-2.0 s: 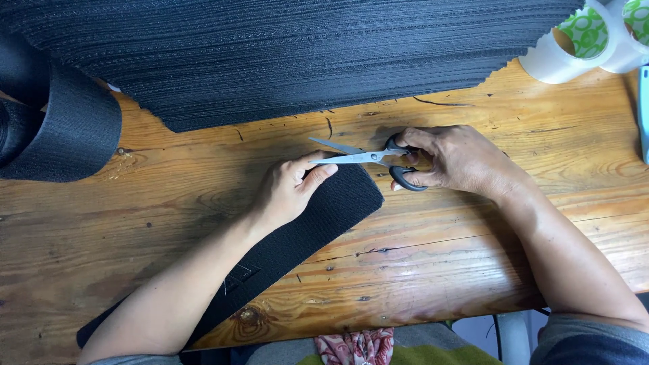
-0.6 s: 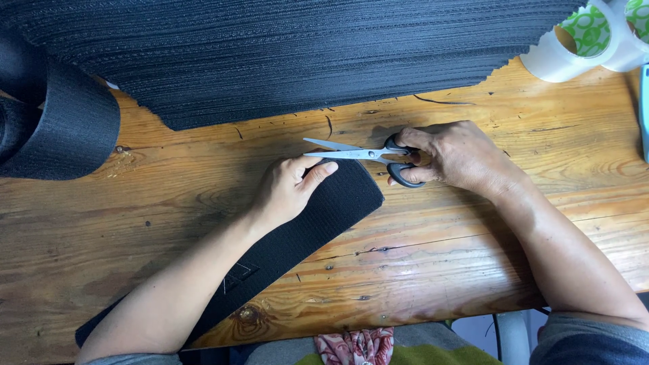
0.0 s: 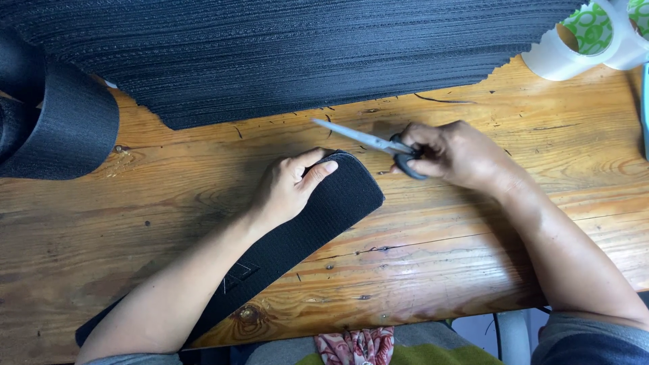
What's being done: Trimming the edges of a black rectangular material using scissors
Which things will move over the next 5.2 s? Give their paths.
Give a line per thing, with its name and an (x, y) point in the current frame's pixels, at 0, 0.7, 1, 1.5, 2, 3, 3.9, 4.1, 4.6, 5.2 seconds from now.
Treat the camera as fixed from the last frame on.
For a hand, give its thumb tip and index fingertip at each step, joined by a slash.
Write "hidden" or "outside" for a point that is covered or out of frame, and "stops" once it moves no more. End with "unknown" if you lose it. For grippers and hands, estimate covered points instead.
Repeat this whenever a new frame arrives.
black-handled scissors: (380, 144) (374, 157) (373, 156) (373, 154) (384, 147) (368, 154) (364, 154) (365, 153) (366, 152) (394, 139)
left hand: (328, 166)/(333, 158) (330, 167)/(336, 163) (331, 167)/(335, 162) (327, 167)/(331, 160) (328, 166)/(330, 156) (334, 165)/(339, 166) (332, 166)/(335, 163) (329, 167)/(331, 164) (328, 166)/(331, 156) (331, 165)/(325, 176)
right hand: (402, 170)/(401, 153) (403, 178)/(407, 155) (404, 178)/(402, 150) (401, 176)/(403, 148) (408, 171)/(406, 148) (401, 175)/(411, 154) (398, 175)/(392, 139) (397, 175)/(391, 137) (395, 176)/(397, 142) (415, 172)/(425, 148)

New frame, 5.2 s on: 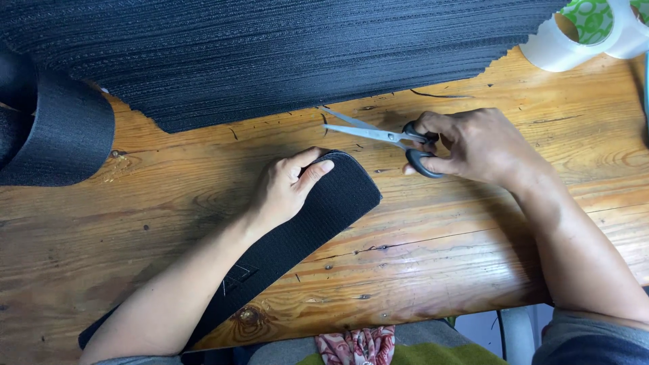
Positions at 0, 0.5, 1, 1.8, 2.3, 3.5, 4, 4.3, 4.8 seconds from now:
black-handled scissors: (390, 137) (374, 159) (369, 157) (367, 155) (366, 154) (365, 153) (391, 143) (374, 156) (370, 153)
left hand: (328, 165)/(322, 176) (321, 167)/(325, 162) (326, 166)/(331, 163) (327, 166)/(332, 161) (326, 166)/(330, 158) (328, 165)/(331, 156) (328, 164)/(326, 155) (324, 166)/(329, 161) (327, 165)/(331, 163)
right hand: (412, 169)/(422, 144) (407, 179)/(401, 151) (401, 178)/(403, 156) (397, 177)/(404, 153) (395, 177)/(404, 154) (394, 175)/(404, 151) (414, 171)/(414, 146) (409, 176)/(406, 150) (402, 172)/(399, 142)

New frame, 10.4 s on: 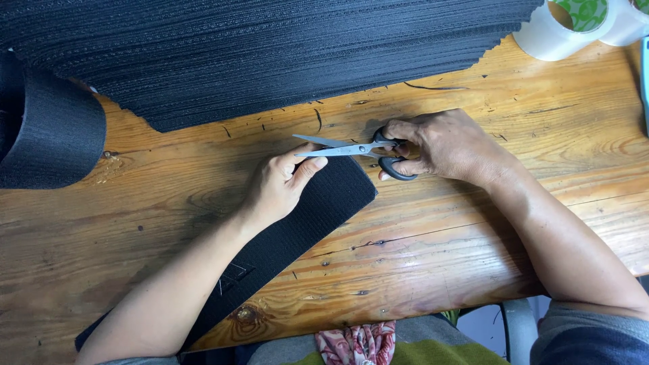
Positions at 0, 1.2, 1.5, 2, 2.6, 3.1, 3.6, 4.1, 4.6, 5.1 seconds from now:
black-handled scissors: (362, 149) (361, 147) (360, 147) (364, 138) (367, 148) (381, 125) (381, 126) (382, 125) (375, 142) (365, 150)
left hand: (323, 160)/(329, 155) (321, 161)/(327, 155) (322, 161)/(327, 156) (317, 163)/(325, 149) (322, 162)/(326, 154) (322, 162)/(316, 166) (320, 162)/(319, 163) (323, 162)/(320, 165) (330, 161)/(325, 164) (323, 163)/(326, 159)
right hand: (393, 169)/(399, 145) (386, 165)/(394, 138) (387, 166)/(395, 137) (396, 157)/(397, 127) (397, 166)/(396, 142) (394, 157)/(398, 139) (395, 154)/(398, 133) (393, 157)/(402, 135) (401, 167)/(400, 143) (392, 172)/(394, 149)

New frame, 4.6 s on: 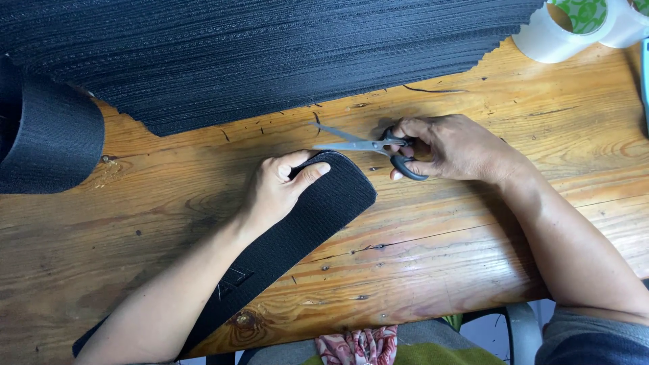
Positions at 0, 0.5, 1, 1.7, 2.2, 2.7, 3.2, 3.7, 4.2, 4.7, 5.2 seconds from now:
black-handled scissors: (375, 146) (365, 154) (363, 153) (362, 153) (361, 149) (361, 150) (362, 149) (360, 151) (360, 150) (362, 141) (382, 120)
left hand: (330, 166)/(326, 169) (323, 168)/(326, 164) (323, 167)/(327, 162) (318, 165)/(325, 158) (319, 163)/(325, 157) (323, 165)/(323, 157) (323, 166)/(326, 160) (327, 168)/(328, 170) (326, 168)/(326, 170) (324, 166)/(315, 174) (327, 165)/(312, 175)
right hand: (401, 171)/(401, 148) (393, 177)/(395, 154) (393, 173)/(396, 153) (387, 174)/(394, 147) (386, 167)/(392, 140) (388, 169)/(387, 136) (387, 167)/(395, 141) (385, 171)/(388, 140) (391, 170)/(399, 142) (389, 160)/(395, 137) (358, 172)/(361, 146)

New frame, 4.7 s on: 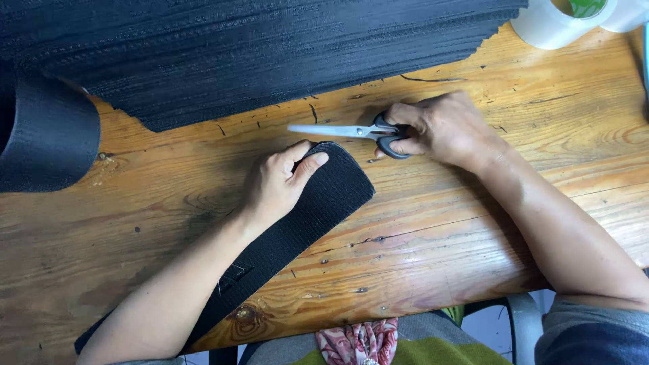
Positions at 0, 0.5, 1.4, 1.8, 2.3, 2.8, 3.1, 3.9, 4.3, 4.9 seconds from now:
black-handled scissors: (360, 132) (380, 111) (375, 111) (377, 112) (367, 125) (367, 124) (373, 128) (367, 157) (367, 159) (363, 156)
left hand: (321, 158)/(313, 166) (325, 156)/(310, 167) (315, 149)/(316, 153) (318, 152)/(312, 157) (323, 152)/(312, 149) (326, 149)/(300, 177) (323, 148)/(297, 176) (320, 154)/(304, 176) (320, 155)/(307, 173) (318, 156)/(308, 170)
right hand: (387, 151)/(393, 128) (356, 164)/(358, 137) (365, 160)/(372, 149) (362, 168)/(365, 149) (356, 177)/(364, 154) (356, 178)/(362, 156) (371, 175)/(375, 164) (388, 188)/(397, 181) (383, 191)/(390, 190) (381, 188)/(394, 176)

